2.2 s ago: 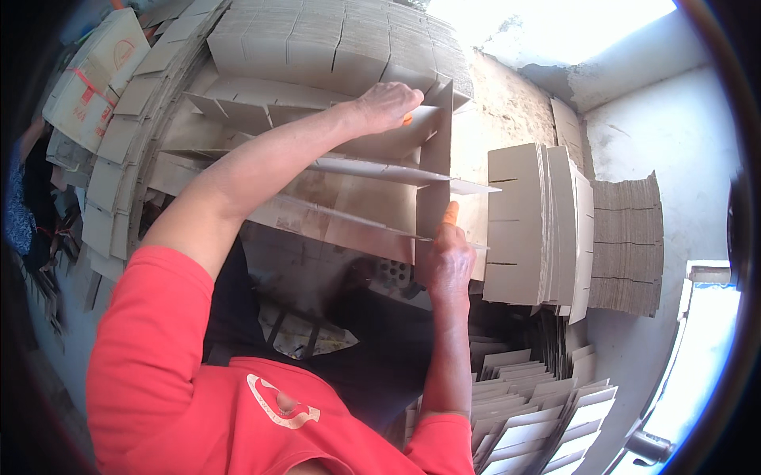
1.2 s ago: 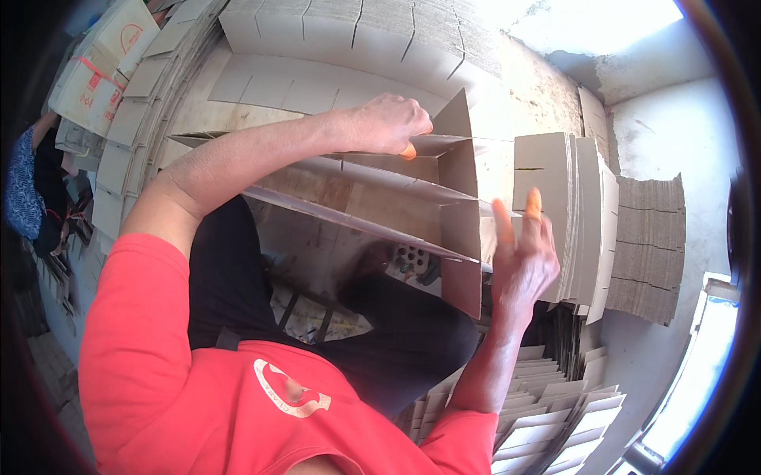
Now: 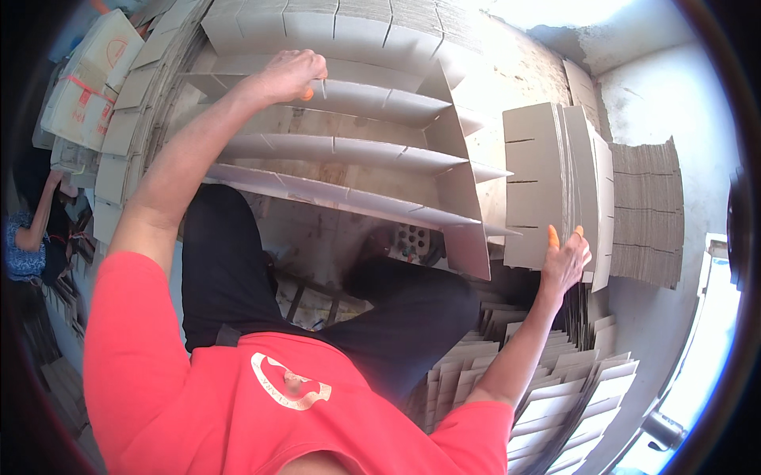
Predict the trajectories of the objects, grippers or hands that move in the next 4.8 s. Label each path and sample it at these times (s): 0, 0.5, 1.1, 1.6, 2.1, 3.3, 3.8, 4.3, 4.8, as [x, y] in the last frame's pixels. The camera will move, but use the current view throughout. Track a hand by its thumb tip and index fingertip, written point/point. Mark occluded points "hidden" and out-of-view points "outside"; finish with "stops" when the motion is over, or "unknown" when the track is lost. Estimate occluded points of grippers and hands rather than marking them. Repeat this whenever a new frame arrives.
cardboard divider grid: [345, 148] [344, 156] [340, 141] [316, 132] [312, 131] [323, 129] [351, 141] [340, 140] [292, 128]
short slotted cardboard strip: [533, 186] [538, 183] [584, 155] [462, 141] [441, 147] [409, 153] [399, 123] stops
short slotted cardboard strip: hidden hidden hidden hidden [511, 168] [511, 168] [511, 168] [568, 156] [268, 174]
left hand: [303, 85]/[314, 76] [312, 181]/[312, 140] [319, 180]/[308, 170] [340, 186]/[338, 172] [355, 190]/[355, 173] [363, 183]/[361, 176] [358, 196]/[355, 180] [333, 196]/[331, 164] [312, 182]/[311, 171]
right hand: [554, 231]/[579, 228] [559, 220]/[570, 228] [594, 206]/[593, 209] [512, 215]/[528, 182] [483, 209]/[496, 172] [438, 217]/[441, 172] [531, 181]/[568, 172] [583, 199]/[598, 201] [433, 188]/[451, 132]

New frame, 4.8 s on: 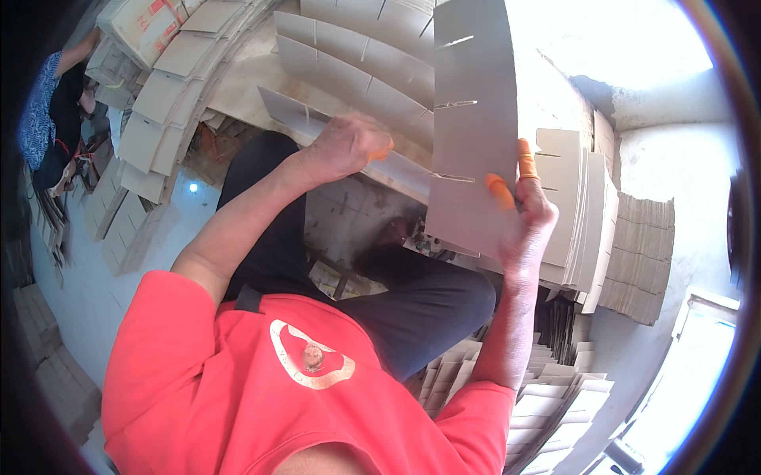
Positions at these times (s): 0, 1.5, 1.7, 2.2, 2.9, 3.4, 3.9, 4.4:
cardboard divider grid: [375, 101] [387, 97] [390, 97] [397, 99] [405, 112] [396, 113] [415, 128] [415, 128]
short slotted cardboard strip: [476, 125] [426, 116] [442, 117] [437, 121] [445, 125] [436, 123] [435, 139] [435, 139]
left hand: [380, 155]/[383, 144] [391, 148]/[389, 143] [402, 151]/[401, 146] [403, 148]/[400, 144] [384, 60]/[382, 55] [385, 59]/[383, 56] [395, 57]/[426, 47] [389, 76]/[418, 43]
right hand: [498, 183]/[524, 145] [455, 165]/[457, 125] [465, 158]/[470, 118] [448, 176]/[457, 139] [459, 186]/[465, 149] [448, 137]/[451, 107] [500, 148]/[509, 132] [562, 228]/[581, 228]

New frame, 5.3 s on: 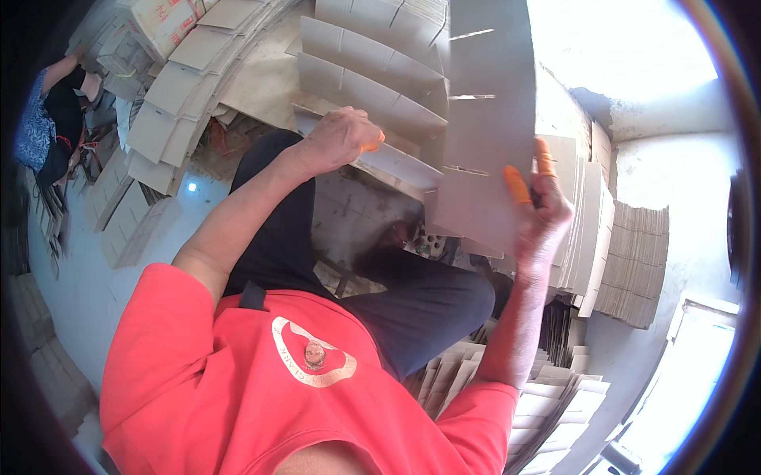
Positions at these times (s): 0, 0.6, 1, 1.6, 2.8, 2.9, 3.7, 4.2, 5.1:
cardboard divider grid: [392, 109] [386, 102] [405, 119] [415, 120] [372, 99] [358, 91] [413, 110] [404, 108] [400, 108]
short slotted cardboard strip: [487, 119] [437, 109] [410, 115] [399, 125] hidden hidden hidden hidden hidden
short slotted cardboard strip: hidden [553, 196] [553, 196] [553, 196] [434, 85] [404, 69] [362, 88] [358, 92] hidden
left hand: [374, 148]/[376, 139] [370, 140]/[371, 139] [375, 139]/[375, 139] [378, 146]/[381, 137] [333, 124]/[338, 108] [334, 123]/[337, 113] [342, 119]/[344, 112] [344, 122]/[349, 109] [374, 90]/[391, 80]
right hand: [511, 173]/[541, 143] [464, 140]/[476, 106] [430, 138]/[433, 119] [478, 143]/[475, 137] [469, 151]/[488, 104] [438, 129]/[457, 79] [376, 128]/[377, 91] [358, 151]/[371, 110] [457, 164]/[463, 153]

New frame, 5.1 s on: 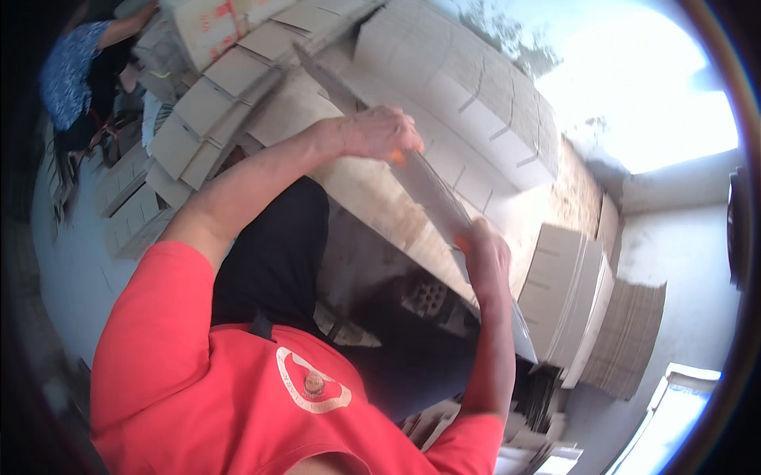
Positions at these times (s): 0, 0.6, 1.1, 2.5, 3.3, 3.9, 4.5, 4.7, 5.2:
cardboard divider grid: [422, 184] [257, 56] stops
long slotted cardboard strip: [446, 154] [446, 154] [426, 152] [441, 187] [426, 181] [415, 179] [415, 182] [417, 189] [445, 207]
short slotted cardboard strip: [549, 289] [549, 289] [549, 289] [549, 289] [580, 295] [576, 239] [558, 228] [543, 227] [558, 220]
left hand: [400, 155]/[417, 148] [269, 44]/[262, 26] [418, 171]/[429, 137] [450, 196]/[449, 193] [454, 197]/[448, 188] [454, 200]/[453, 201] [460, 210]/[458, 212] [467, 220]/[464, 222] [489, 216]/[488, 189]
right hand: [467, 240]/[475, 230] [520, 276]/[532, 268] [510, 226]/[512, 240] [543, 316]/[563, 323] [578, 321]/[576, 322] [556, 276]/[574, 269] [541, 265]/[558, 257] [526, 261]/[548, 246] [518, 263]/[548, 247]

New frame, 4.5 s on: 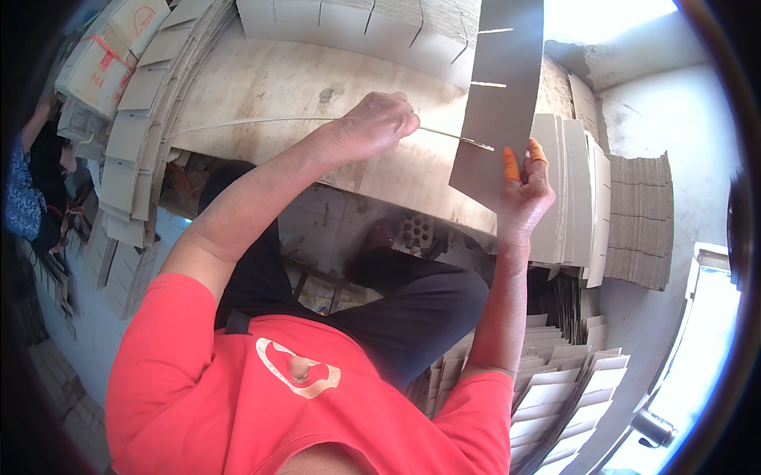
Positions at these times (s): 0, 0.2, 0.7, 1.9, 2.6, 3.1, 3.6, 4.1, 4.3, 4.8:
long slotted cardboard strip: [339, 119] [341, 124] [371, 131] [386, 136] [389, 136] [387, 139] [387, 141] [387, 147] [383, 148] [381, 157]
short slotted cardboard strip: [499, 101] [483, 106] [501, 98] [499, 73] [504, 78] [499, 80] [498, 85] [498, 97] stops
long slotted cardboard strip: hidden hidden hidden [351, 33] [345, 50] [349, 50] [359, 56] [382, 95] [382, 98] [385, 104]
long slotted cardboard strip: hidden hidden hidden hidden hidden hidden hidden hidden [367, 12] [357, 27]
left hand: [393, 126]/[390, 129] [403, 134]/[399, 137] [426, 121]/[416, 94] [427, 42]/[428, 42] [427, 49]/[429, 45] [440, 58]/[457, 43] [444, 63]/[445, 64] [459, 65]/[449, 34] [434, 42]/[435, 26] [430, 34]/[431, 32]
right hand: [509, 156]/[526, 140] [491, 157]/[510, 132] [486, 162]/[512, 134] [485, 147]/[507, 118] [487, 148]/[513, 120] [484, 152]/[511, 120] [481, 156]/[509, 121] [480, 162]/[511, 131] [478, 166]/[507, 130] [483, 179]/[500, 136]

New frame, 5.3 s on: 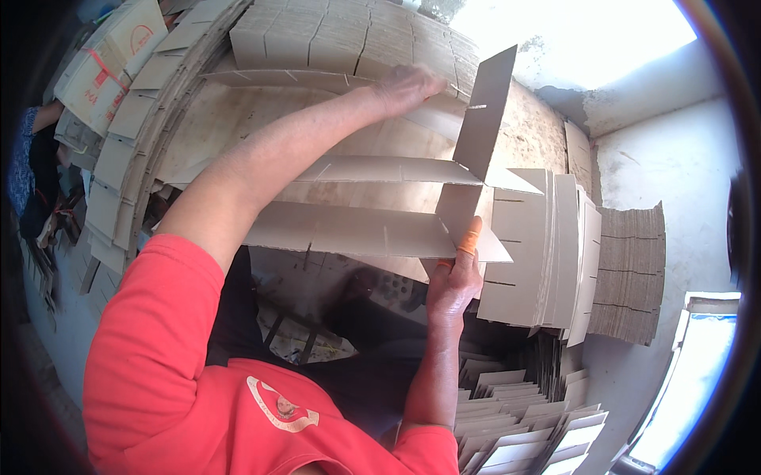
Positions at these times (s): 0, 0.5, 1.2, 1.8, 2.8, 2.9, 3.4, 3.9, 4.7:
long slotted cardboard strip: [347, 229] [337, 232] [335, 238] [341, 222] [341, 222] [341, 222] [328, 216] [327, 212] [326, 208]
short slotted cardboard strip: [473, 172] [462, 182] [448, 200] [458, 210] stops
long slotted cardboard strip: [363, 169] [351, 170] [350, 175] [329, 158] stops
long slotted cardboard strip: [339, 82] [340, 92] [330, 119] [354, 124] [307, 114] stops
short slotted cardboard strip: [517, 246] [517, 246] [517, 246] [517, 246] [599, 219] [607, 207] [457, 186] [454, 179] [423, 187]
left hand: [425, 93]/[423, 91] [428, 106]/[425, 103] [409, 133]/[413, 126] [300, 121]/[312, 99] [320, 218]/[327, 183] [323, 223]/[329, 189] [332, 219]/[337, 206] [361, 229]/[367, 214] [362, 219]/[363, 220]
right hand: [454, 260]/[478, 218] [455, 262]/[474, 221] [452, 266]/[466, 225] [502, 266]/[530, 245] [583, 270]/[586, 266] [590, 267]/[594, 261] [492, 245]/[502, 217] [483, 230]/[492, 198] [450, 223]/[451, 197]

